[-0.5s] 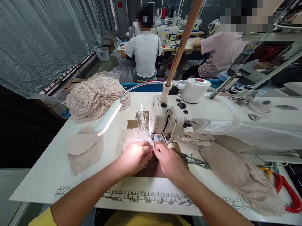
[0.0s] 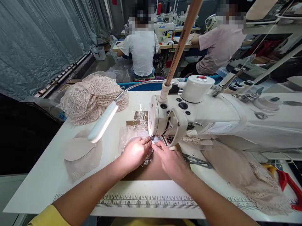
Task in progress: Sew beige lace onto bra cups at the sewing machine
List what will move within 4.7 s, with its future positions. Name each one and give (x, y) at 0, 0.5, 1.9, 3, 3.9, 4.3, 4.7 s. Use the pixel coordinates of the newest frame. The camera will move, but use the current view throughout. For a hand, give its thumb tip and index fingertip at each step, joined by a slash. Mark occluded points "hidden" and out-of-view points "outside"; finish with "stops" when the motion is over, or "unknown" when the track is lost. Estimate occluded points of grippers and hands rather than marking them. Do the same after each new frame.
beige bra cup with lace: (136, 143) (135, 138) (143, 174) (135, 159) stops
left hand: (150, 146)/(151, 148) (150, 144)/(151, 143) (149, 159)/(154, 149) (147, 159)/(145, 164) (148, 168)/(155, 164) (147, 167)/(155, 164) (145, 163)/(153, 155)
right hand: (164, 153)/(152, 146) (165, 154)/(151, 144) (161, 155)/(155, 153) (162, 161)/(153, 160) (167, 175)/(154, 171) (169, 168)/(156, 162) (169, 169)/(157, 164)

